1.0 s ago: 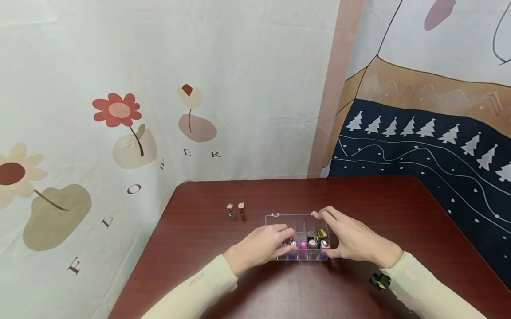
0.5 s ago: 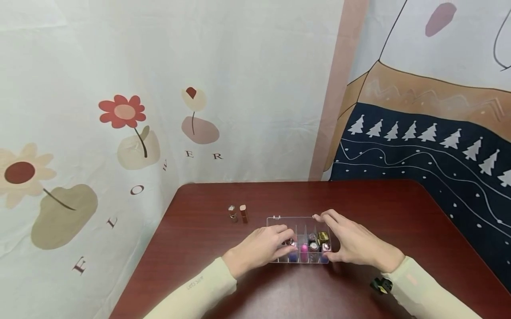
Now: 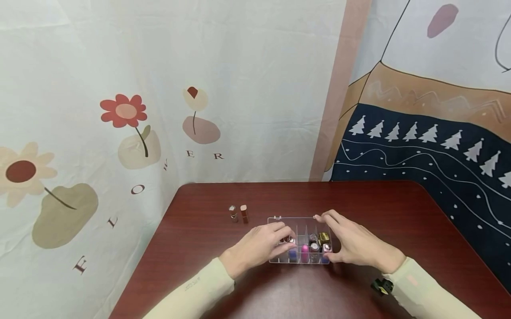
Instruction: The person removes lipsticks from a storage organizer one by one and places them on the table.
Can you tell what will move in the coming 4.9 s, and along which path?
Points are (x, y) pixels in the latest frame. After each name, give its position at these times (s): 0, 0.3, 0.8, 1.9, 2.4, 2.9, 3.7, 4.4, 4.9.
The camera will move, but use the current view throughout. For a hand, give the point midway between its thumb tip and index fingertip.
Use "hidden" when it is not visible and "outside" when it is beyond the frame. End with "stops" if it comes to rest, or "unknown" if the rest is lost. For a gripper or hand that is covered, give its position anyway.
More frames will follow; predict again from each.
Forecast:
pink-to-blue gradient lipstick: (293, 250) (290, 245) (283, 239) (256, 224) (241, 220) (236, 219) (228, 218) (223, 217) (223, 216)
left hand: (287, 244) (285, 241) (278, 235) (249, 219) (234, 215) (227, 214) (220, 213) (215, 212) (215, 212)

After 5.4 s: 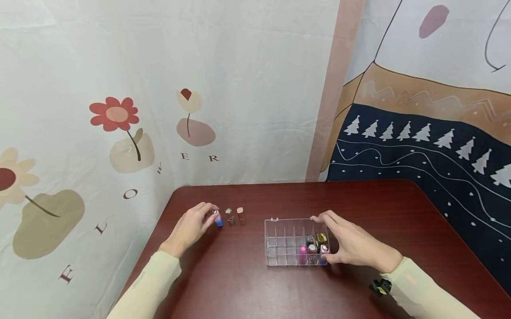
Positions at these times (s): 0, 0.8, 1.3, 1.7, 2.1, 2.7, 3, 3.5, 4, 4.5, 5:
left hand: (211, 214) (212, 212) (215, 211) (224, 212) (239, 220) (266, 231) (281, 236) (299, 238) (304, 237) stops

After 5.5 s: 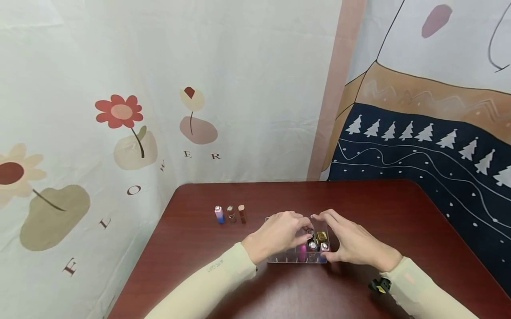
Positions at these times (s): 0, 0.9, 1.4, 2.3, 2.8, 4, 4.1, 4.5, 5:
black lipstick: (310, 235) (304, 233) (296, 228) (277, 212) (262, 204) (256, 210) (256, 211) (255, 213) (255, 214)
left hand: (304, 234) (295, 228) (287, 223) (266, 209) (252, 201) (248, 205) stops

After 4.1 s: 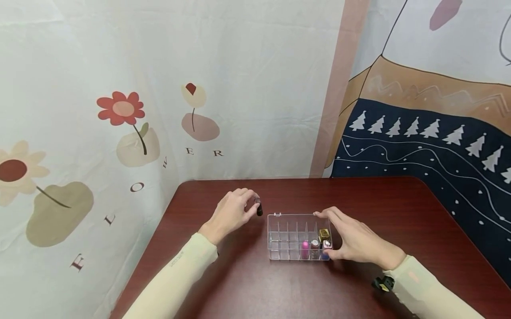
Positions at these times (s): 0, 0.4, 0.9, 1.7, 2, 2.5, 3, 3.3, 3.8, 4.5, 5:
left hand: (250, 203) (249, 205) (250, 206) (249, 207) (249, 206) (253, 202) (265, 209) (273, 217) (288, 232) (300, 244) (301, 244)

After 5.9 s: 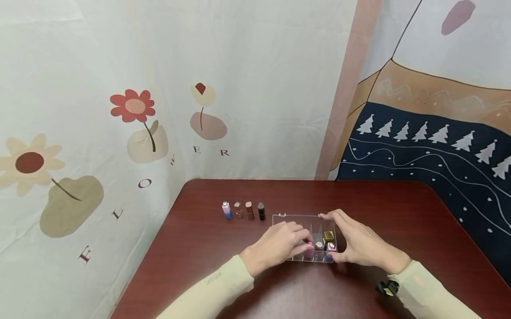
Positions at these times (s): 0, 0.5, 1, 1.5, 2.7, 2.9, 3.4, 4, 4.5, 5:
bright pink rounded lipstick: (309, 249) (308, 245) (302, 241) (295, 235) (269, 222) (264, 220) (252, 219) (237, 219) (230, 221) (224, 220)
left hand: (305, 246) (302, 242) (296, 239) (287, 233) (261, 219) (255, 218) (242, 217) (228, 216) (221, 216) (216, 217)

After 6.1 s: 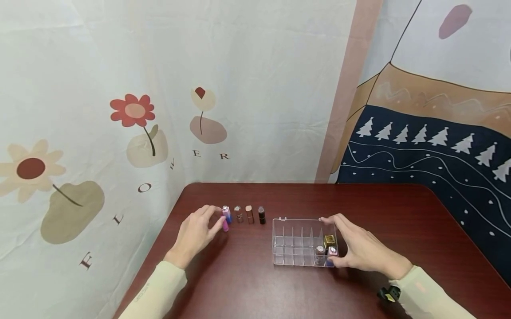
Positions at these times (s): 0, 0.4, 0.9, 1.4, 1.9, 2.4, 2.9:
left hand: (215, 217) (227, 215) (252, 227) (273, 235) (304, 238) (318, 236) (323, 237)

